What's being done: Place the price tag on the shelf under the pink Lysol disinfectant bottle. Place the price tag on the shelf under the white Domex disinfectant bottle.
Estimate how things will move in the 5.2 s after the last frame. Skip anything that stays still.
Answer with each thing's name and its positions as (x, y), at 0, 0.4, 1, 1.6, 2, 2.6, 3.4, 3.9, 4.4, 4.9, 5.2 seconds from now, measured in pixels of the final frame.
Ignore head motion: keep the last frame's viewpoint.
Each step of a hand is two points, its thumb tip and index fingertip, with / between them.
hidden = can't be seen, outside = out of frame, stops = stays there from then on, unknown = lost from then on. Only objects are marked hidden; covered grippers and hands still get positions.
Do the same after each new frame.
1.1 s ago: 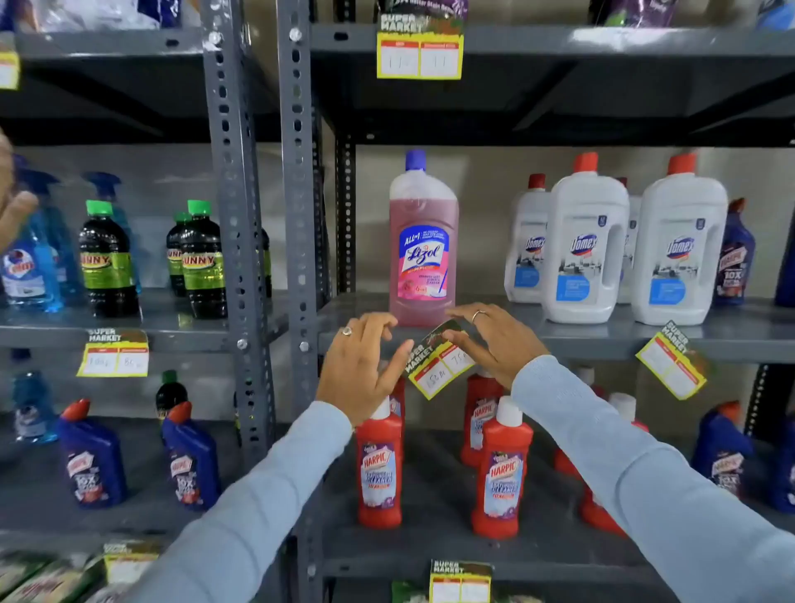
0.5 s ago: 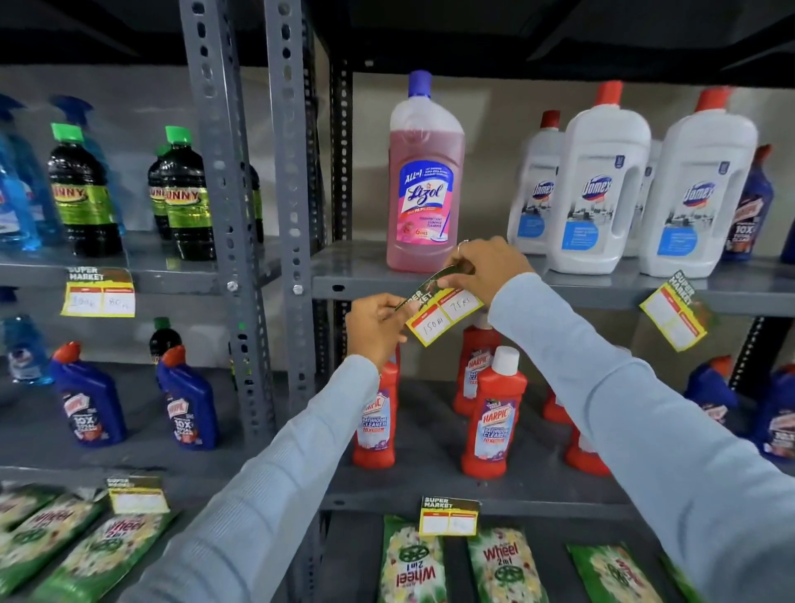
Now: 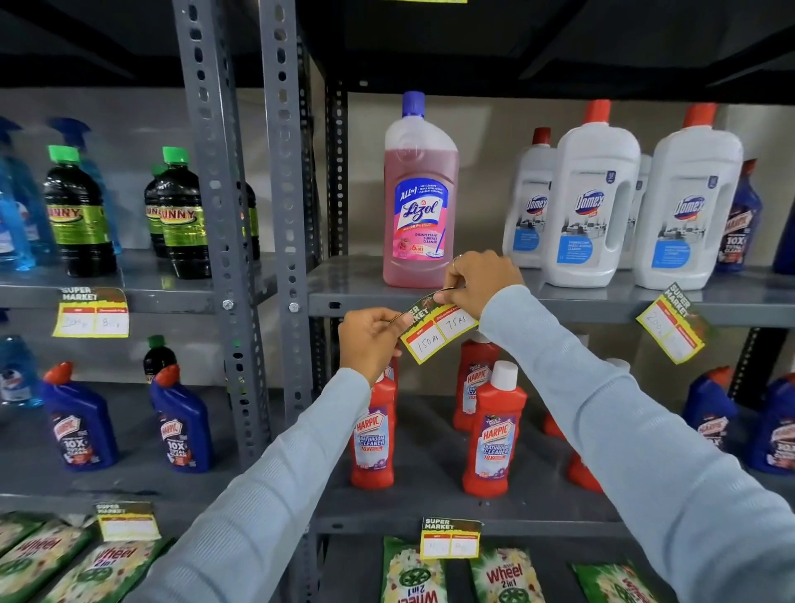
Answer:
yellow price tag marked 150/75: (437, 326) (429, 346) (423, 329) (424, 327) (421, 327) (449, 326) stops
yellow price tag marked 200: (673, 324) (673, 324) (673, 324) (673, 324) (673, 324) (673, 324) (667, 330) (681, 356) (683, 328) stops
left hand: (410, 313)/(411, 320) (407, 327)/(403, 327) (406, 306)/(393, 309) (407, 299)/(388, 309) (405, 302)/(380, 302) (485, 284)/(482, 272) (684, 290)/(681, 296) (671, 337)/(665, 338) (664, 309)/(654, 313) (659, 308)/(651, 313) (662, 309)/(668, 304)
right hand: (430, 297)/(445, 292) (446, 332)/(452, 331) (444, 306)/(452, 308) (433, 303)/(455, 306) (425, 301)/(455, 295) (593, 288)/(605, 295) (700, 324)/(701, 332) (710, 341)/(714, 341) (712, 296)/(720, 303) (705, 303)/(727, 309) (706, 299)/(731, 301)

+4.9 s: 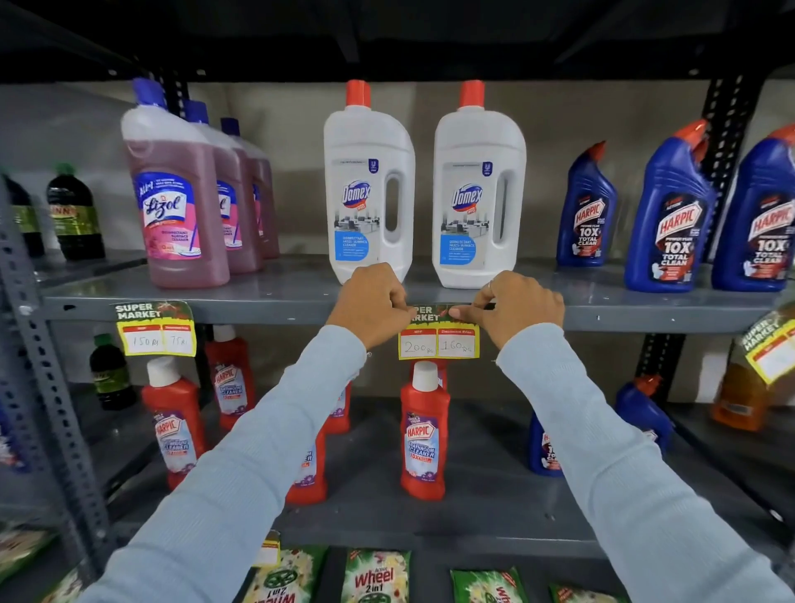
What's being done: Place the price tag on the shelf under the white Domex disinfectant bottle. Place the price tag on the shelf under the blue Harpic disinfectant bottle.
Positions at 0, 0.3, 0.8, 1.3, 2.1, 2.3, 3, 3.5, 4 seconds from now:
yellow price tag marked 200: (439, 333) (437, 333) (436, 332) (462, 335) stops
yellow price tag marked 120/100: (771, 344) (771, 344) (771, 344) (771, 344) (743, 340) (746, 342) (723, 360) (723, 338) (728, 339)
left hand: (412, 310)/(404, 315) (414, 311)/(401, 306) (403, 305)/(401, 293) (507, 316)/(492, 303) (770, 337)/(736, 331) (763, 333)/(740, 327) (763, 343)/(734, 337) (754, 316)/(718, 309) (750, 315)/(724, 302)
right hand: (452, 305)/(477, 310) (447, 300)/(483, 301) (445, 300)/(479, 301) (577, 296)/(575, 272) outside outside outside/(794, 337) outside (787, 321)/outside

